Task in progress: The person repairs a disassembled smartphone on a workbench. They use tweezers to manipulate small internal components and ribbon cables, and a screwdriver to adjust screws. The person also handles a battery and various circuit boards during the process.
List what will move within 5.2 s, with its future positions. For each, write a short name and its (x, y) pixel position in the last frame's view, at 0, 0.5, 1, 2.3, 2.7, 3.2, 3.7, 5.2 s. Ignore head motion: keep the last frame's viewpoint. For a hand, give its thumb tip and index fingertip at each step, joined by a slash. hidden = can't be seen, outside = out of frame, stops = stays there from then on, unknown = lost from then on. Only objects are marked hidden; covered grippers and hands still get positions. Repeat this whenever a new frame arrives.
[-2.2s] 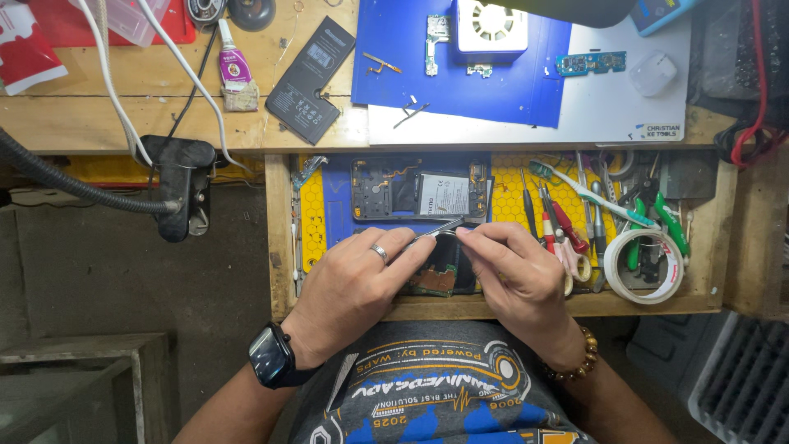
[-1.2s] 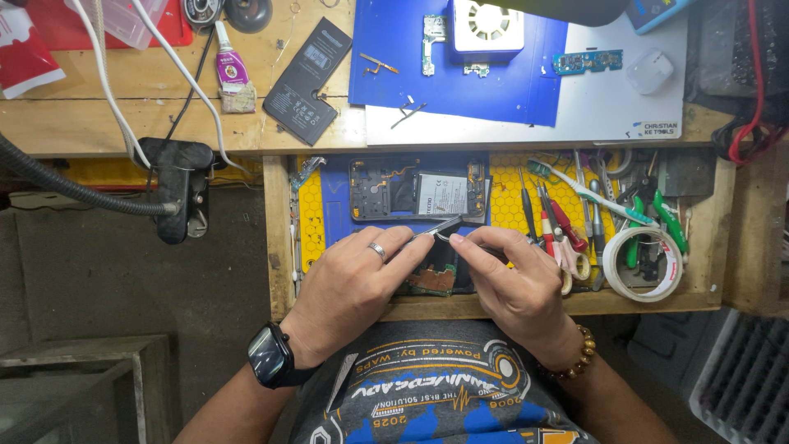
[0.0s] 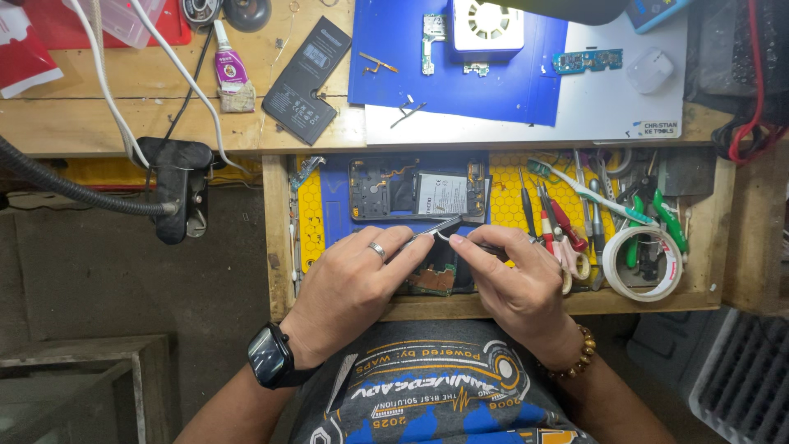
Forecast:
curved metal tweezers: (481, 248) (481, 247) (481, 246) (455, 239) (458, 251) (599, 252) (542, 251) (444, 248)
left hand: (403, 266)/(424, 235) (403, 266)/(424, 235) (403, 266)/(424, 235) (403, 265)/(422, 236) (399, 258)/(418, 228) (413, 250)/(426, 220) (407, 258)/(411, 223) (401, 277)/(418, 248)
right hand: (469, 255)/(456, 236) (469, 255)/(456, 237) (473, 255)/(459, 236) (468, 251)/(459, 231) (479, 260)/(472, 244) (579, 254)/(601, 244) (532, 256)/(533, 236) (458, 266)/(450, 245)

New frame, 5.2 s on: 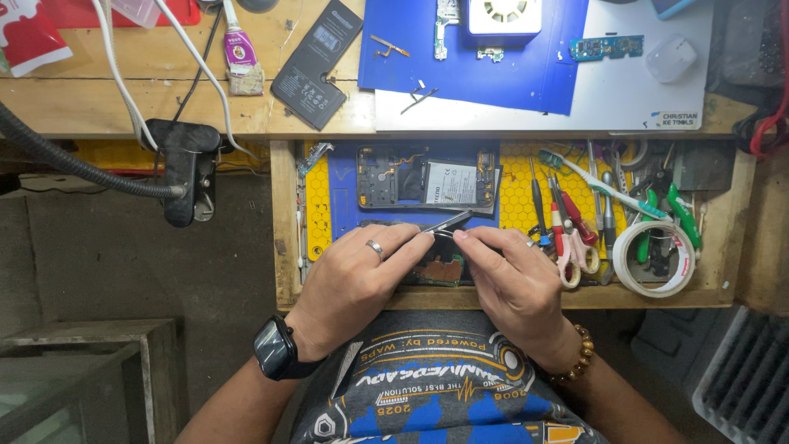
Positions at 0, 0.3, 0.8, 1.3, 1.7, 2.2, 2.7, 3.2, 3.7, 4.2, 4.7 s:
curved metal tweezers: (454, 236) (452, 236) (455, 236) (456, 234) (455, 235) (454, 238) (482, 253) (459, 238) (458, 240) (455, 241) (478, 243)

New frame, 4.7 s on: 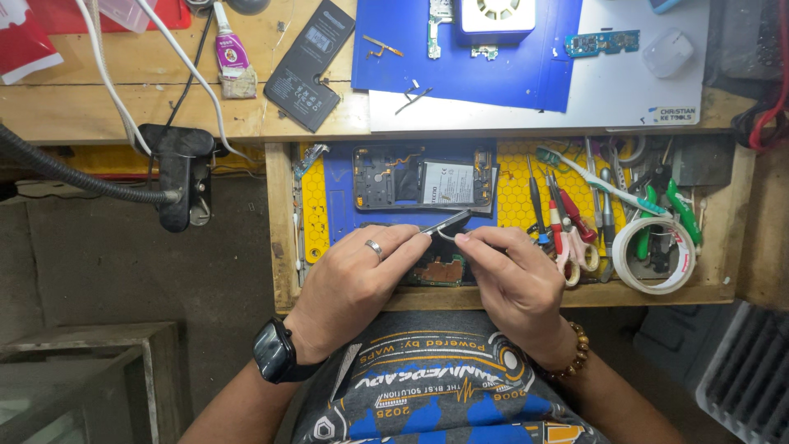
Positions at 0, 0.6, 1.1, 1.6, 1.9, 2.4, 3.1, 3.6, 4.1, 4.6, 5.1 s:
black phone frame with display: (435, 228) (434, 228) (434, 228) (432, 230) (432, 232) (429, 236) (427, 225) (409, 224) (402, 224) (409, 218) (430, 219)
curved metal tweezers: (475, 243) (449, 240) (447, 239) (454, 241) (453, 240) (429, 263) (593, 239) (587, 200) (546, 174) (550, 143) (628, 239)
right hand: (466, 252)/(461, 234) (461, 253)/(458, 234) (459, 253)/(453, 234) (459, 249)/(459, 229) (460, 249)/(458, 230) (446, 271)/(437, 254) (564, 241)/(587, 228) (592, 207)/(593, 192) (519, 172)/(522, 153) (525, 138)/(528, 128) (624, 244)/(629, 229)

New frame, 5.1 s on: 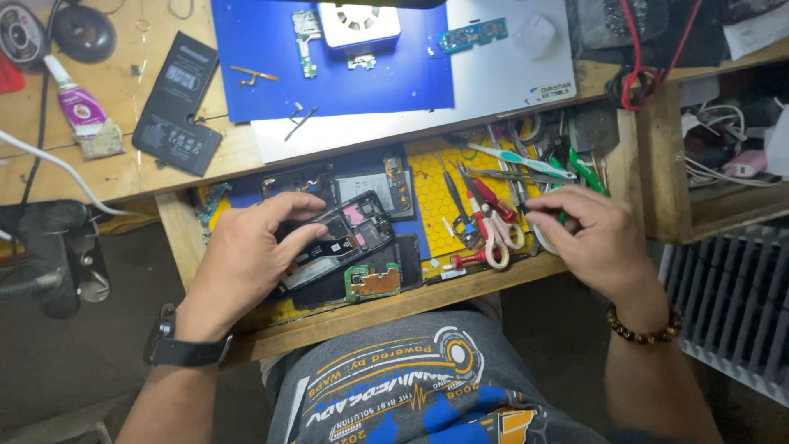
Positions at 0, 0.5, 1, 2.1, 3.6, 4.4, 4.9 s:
curved metal tweezers: (535, 210) (523, 172) stops
pink-handled scissors: (491, 222) (496, 217) (501, 220) (533, 226) (523, 247) (522, 259) (506, 241)
left hand: (321, 227)/(317, 200) (328, 223)/(321, 192) (332, 229)/(325, 197) (465, 180)/(467, 177) (456, 241)/(458, 231) (470, 257)/(466, 246) (424, 216)/(419, 211)
right hand: (532, 216)/(533, 200) (498, 248)/(511, 207) (506, 247)/(522, 209) (528, 267)/(551, 215) (535, 274)/(525, 224) (527, 289)/(521, 235) (512, 275)/(517, 212)

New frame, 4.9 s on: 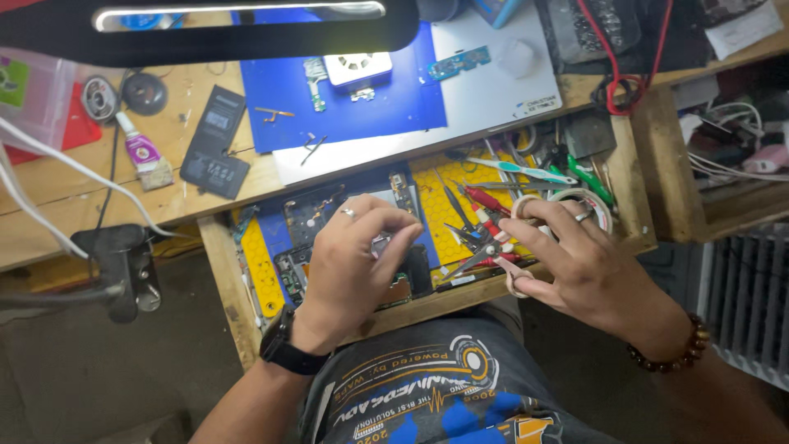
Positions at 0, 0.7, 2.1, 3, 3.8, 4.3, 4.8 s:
pink-handled scissors: (496, 252) (510, 192) (506, 3) (416, 234) (430, 262) (422, 321) (422, 321)
left hand: (415, 233)/(409, 229) (171, 339)/(165, 356) (250, 334)/(242, 332) (369, 285)/(362, 258) (364, 290)/(371, 284) (357, 283)/(371, 280) (358, 284)/(367, 283)
right hand: (510, 285)/(505, 224) (487, 244)/(485, 186) outside/(505, 12) (393, 268)/(396, 235) (419, 305)/(414, 266) (437, 370)/(430, 330) (434, 366)/(427, 330)

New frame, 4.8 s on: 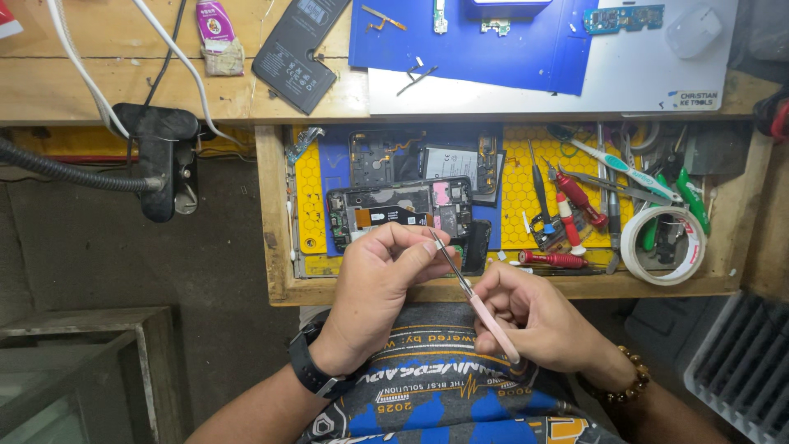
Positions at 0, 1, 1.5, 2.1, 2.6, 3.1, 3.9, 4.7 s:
pink-handled scissors: (475, 297) (473, 299) (471, 299) (481, 302) (483, 302) (479, 308) (490, 310) (595, 210)
small white piece of tape: (438, 244) (437, 247) (436, 250) (407, 246) (403, 233) (408, 227) (403, 222) (412, 205)
left hand: (429, 240)/(436, 242) (430, 246)/(430, 251) (430, 247)/(430, 252) (434, 257)/(418, 242) (434, 255)/(414, 231) (442, 254)/(422, 226) (433, 238)/(415, 221) (434, 235)/(419, 204)
right hand: (478, 346)/(475, 307) (472, 337)/(472, 308) (472, 348)/(473, 311) (509, 365)/(475, 311) (512, 367)/(478, 313) (504, 368)/(476, 318) (509, 348)/(502, 293) (594, 238)/(621, 233)

